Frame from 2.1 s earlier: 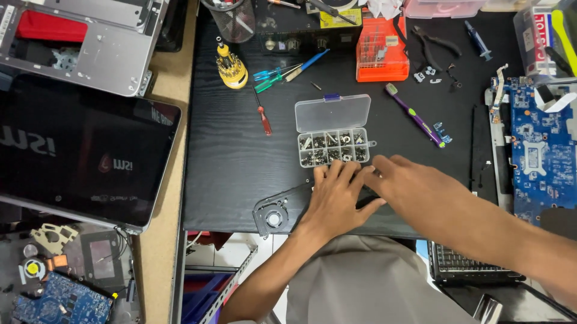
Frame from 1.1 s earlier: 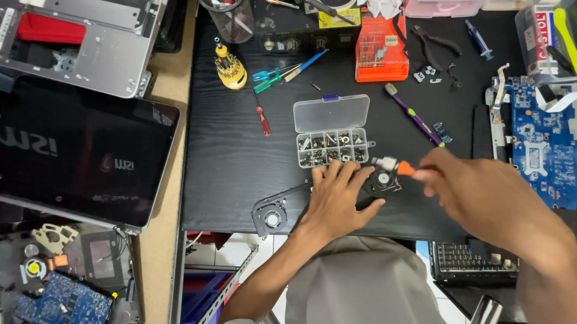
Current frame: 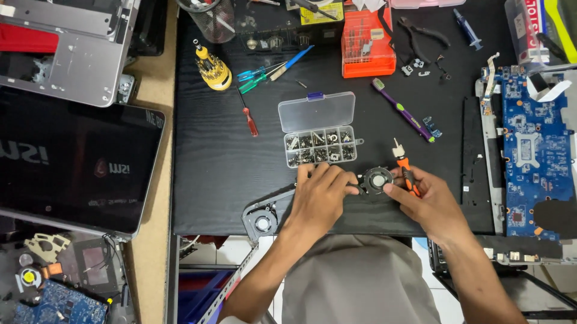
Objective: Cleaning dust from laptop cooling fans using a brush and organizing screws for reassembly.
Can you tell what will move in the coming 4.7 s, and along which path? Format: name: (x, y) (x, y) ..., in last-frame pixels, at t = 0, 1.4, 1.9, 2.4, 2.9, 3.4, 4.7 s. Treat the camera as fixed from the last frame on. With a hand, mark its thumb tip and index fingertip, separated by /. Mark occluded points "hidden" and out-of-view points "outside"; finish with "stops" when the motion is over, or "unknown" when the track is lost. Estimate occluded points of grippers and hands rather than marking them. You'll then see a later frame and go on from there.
orange and black screwdriver: (407, 174) (438, 180) (429, 184) (425, 184) (431, 185) (387, 159) (305, 96)
black dual-fan laptop cooling assembly: (316, 193) (343, 188) (340, 185) (338, 180) stops
clear plastic screw organizer box: (318, 131) (318, 131) (318, 131) (318, 131) (321, 135) (299, 133) (188, 152)
purple and green toothbrush: (403, 111) (403, 111) (403, 111) (403, 111) (403, 111) (403, 111) (389, 92)
left hand: (359, 183)/(350, 184) (339, 184)/(348, 170) (351, 189)/(347, 172) (310, 118)/(308, 75) (303, 121)/(305, 115) (275, 119)/(277, 114) (176, 169)/(158, 158)
right hand: (386, 191)/(389, 178) (414, 191)/(421, 189) (412, 193)/(414, 192) (411, 193)/(418, 186) (418, 192)/(426, 185) (387, 168)/(387, 155) (387, 96)/(392, 78)

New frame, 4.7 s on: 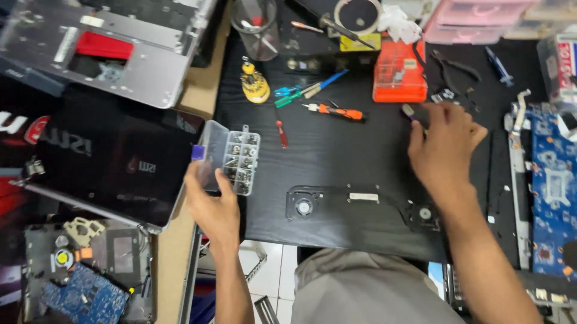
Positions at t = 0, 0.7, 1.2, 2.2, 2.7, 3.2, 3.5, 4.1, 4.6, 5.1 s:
black dual-fan laptop cooling assembly: (362, 198) (362, 198) (354, 195) (356, 192) (350, 194) stops
purple and green toothbrush: (420, 123) (449, 179) (458, 213) (457, 204) (438, 215) (430, 207) (436, 201) (432, 209) (436, 206) (437, 203)
left hand: (215, 173)/(202, 162) (376, 209)/(376, 195) (374, 196)/(378, 185) (373, 190)/(387, 189) (359, 188)/(382, 187) (404, 222)/(381, 193) (402, 221)/(387, 192) (402, 222)/(391, 199) stops
right hand: (418, 126)/(424, 110) (467, 188)/(453, 176) (472, 226)/(459, 210) (423, 213)/(426, 206) (447, 226)/(437, 207) (454, 217)/(430, 203) (459, 211)/(437, 197) (457, 218)/(428, 208) (455, 209)/(429, 202) (455, 207)/(433, 200)

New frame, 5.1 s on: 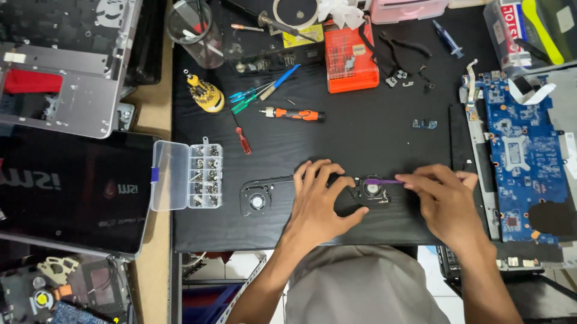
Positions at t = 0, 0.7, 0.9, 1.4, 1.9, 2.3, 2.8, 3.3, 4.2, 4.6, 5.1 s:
purple and green toothbrush: (402, 182) (399, 188) (394, 183) (406, 179) (402, 182) (408, 176) (413, 187) (400, 197) (417, 182) (399, 189) (395, 196)
right hand: (420, 183)/(398, 180) (410, 192)/(391, 185) (399, 183)/(388, 185) (420, 183)/(402, 175) (406, 189)/(397, 179) (407, 181)/(405, 175) (414, 192)/(411, 186) (395, 204)/(393, 196) (415, 188)/(413, 181) (395, 196)/(394, 190) (394, 201)/(389, 195)

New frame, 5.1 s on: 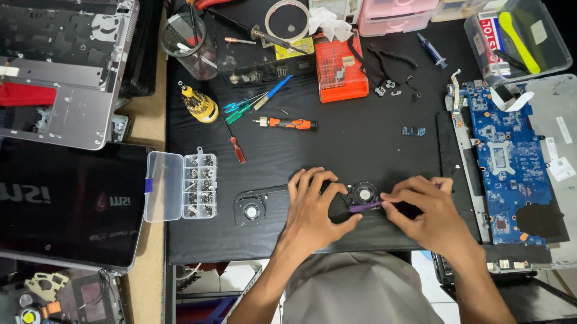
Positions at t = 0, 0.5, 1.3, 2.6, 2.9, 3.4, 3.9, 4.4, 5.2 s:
purple and green toothbrush: (388, 202) (390, 195) (408, 189) (394, 187) (389, 202) (389, 191) (398, 184) (391, 194) (386, 192)
left hand: (358, 215)/(344, 194) (358, 214)/(344, 193) (350, 205)/(350, 205) (360, 217)/(349, 184) (359, 217)/(350, 186) (359, 216)/(348, 187) (359, 215)/(354, 188) stops
right hand: (386, 206)/(381, 201) (387, 201)/(386, 198) (410, 195)/(409, 186) (390, 190)/(388, 187) (386, 207)/(383, 204) (387, 196)/(384, 193) (397, 188)/(394, 184) (388, 200)/(384, 194) (384, 196)/(382, 193)

